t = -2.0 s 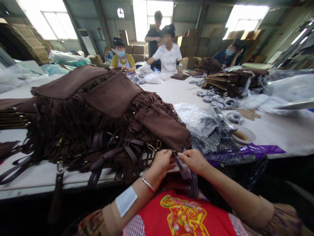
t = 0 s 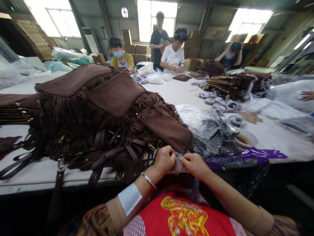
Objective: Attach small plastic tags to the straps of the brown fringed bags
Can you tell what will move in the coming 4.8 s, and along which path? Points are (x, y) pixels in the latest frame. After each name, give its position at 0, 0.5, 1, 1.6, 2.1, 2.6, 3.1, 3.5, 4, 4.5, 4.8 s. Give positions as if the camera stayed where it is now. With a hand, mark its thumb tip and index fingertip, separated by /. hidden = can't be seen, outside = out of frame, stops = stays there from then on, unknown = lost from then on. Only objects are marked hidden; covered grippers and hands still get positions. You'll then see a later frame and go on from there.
small translucent plastic wrap: (178, 164) (178, 162) (174, 160) (171, 161) (172, 161) (174, 165) (171, 161) (171, 162) (170, 162) (170, 163) (170, 165)
left hand: (173, 155)/(175, 156) (176, 154)/(177, 160) (176, 159)/(176, 161) (170, 166)/(174, 165) (165, 170)/(171, 167) (175, 160)/(173, 164) (175, 159)/(173, 164) (172, 163)/(172, 167) (173, 157)/(173, 165) (173, 168)/(174, 170) (173, 167)/(175, 167)
right hand: (180, 158)/(183, 167) (179, 154)/(181, 161) (182, 157)/(177, 156) (179, 159)/(171, 157) (177, 158)/(172, 157) (176, 157)/(174, 157) (179, 162)/(174, 158) (176, 159)/(174, 158) (175, 163)/(174, 164) (175, 162)/(175, 162) (175, 162)/(169, 159)

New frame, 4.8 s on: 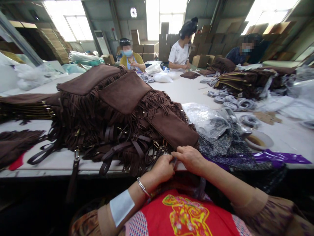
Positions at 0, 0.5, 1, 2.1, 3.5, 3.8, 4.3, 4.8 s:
small translucent plastic wrap: (174, 162) (176, 164) (176, 162) (177, 161) (176, 160) (176, 165) (191, 149) (190, 150)
left hand: (176, 164)/(179, 164) (178, 163)/(177, 166) (178, 162)/(178, 168) (176, 161)/(177, 166) (174, 164)/(175, 170) (179, 159)/(181, 172) (185, 153)/(184, 159) (188, 154)/(187, 158)
right hand: (179, 159)/(173, 156) (177, 161)/(178, 160) (178, 158)/(177, 158) (181, 160)/(181, 161) (182, 153)/(182, 157) (185, 166)/(178, 162) (190, 147)/(190, 154) (190, 149)/(190, 154)

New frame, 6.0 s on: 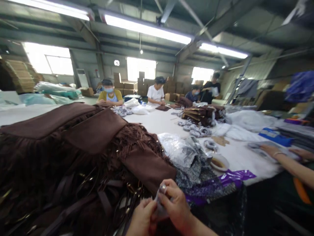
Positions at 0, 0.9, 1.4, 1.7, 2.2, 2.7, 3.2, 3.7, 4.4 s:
small translucent plastic wrap: (160, 200) (164, 195) (165, 188) (164, 188) (166, 185) (163, 192) (163, 194) (165, 191) (165, 191)
left hand: (160, 197)/(155, 205) (162, 201)/(159, 202) (162, 202)/(161, 199) (163, 202)/(162, 197) (163, 203)/(161, 212) (157, 193)/(159, 201) (159, 200)/(159, 201) (160, 198)/(160, 201) (159, 201)/(160, 204)

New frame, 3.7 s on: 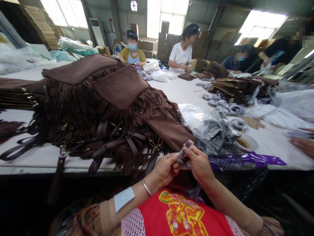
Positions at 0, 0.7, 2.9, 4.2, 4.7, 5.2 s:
small translucent plastic wrap: (184, 151) (183, 151) (178, 163) hidden (176, 160) (175, 160)
left hand: (178, 155)/(178, 157) (178, 157)/(176, 159) (181, 159)/(177, 165) unknown
right hand: (185, 148)/(183, 148) (184, 147)/(182, 146) (190, 161)/(185, 156) unknown

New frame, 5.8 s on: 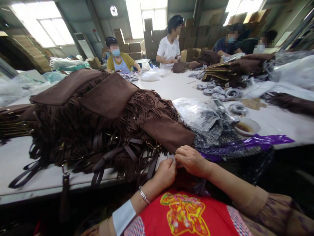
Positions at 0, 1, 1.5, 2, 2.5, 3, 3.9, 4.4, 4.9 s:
left hand: (177, 160)/(178, 171) (177, 158)/(177, 165) (179, 140)/(178, 139) (176, 159)/(178, 165) (175, 163)/(176, 167) (173, 165)/(174, 166) (174, 159)/(174, 168) (172, 161)/(172, 165) (170, 164)/(172, 165)

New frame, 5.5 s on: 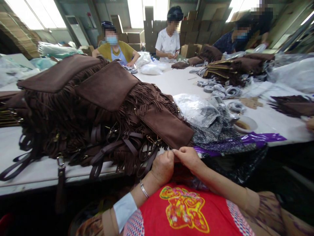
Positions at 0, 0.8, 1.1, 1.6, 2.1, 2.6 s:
small translucent plastic wrap: (172, 151) (174, 158) (176, 158) stops
left hand: (171, 158)/(172, 159) (174, 157)/(174, 163) (176, 157)/(175, 161) (175, 156)/(173, 164) (176, 159)/(177, 167) (180, 156)/(178, 163)
right hand: (174, 150)/(179, 158) (177, 158)/(177, 159) (179, 158)/(180, 159) (182, 156)/(182, 162) (177, 157)/(176, 160) (179, 155)/(172, 155)

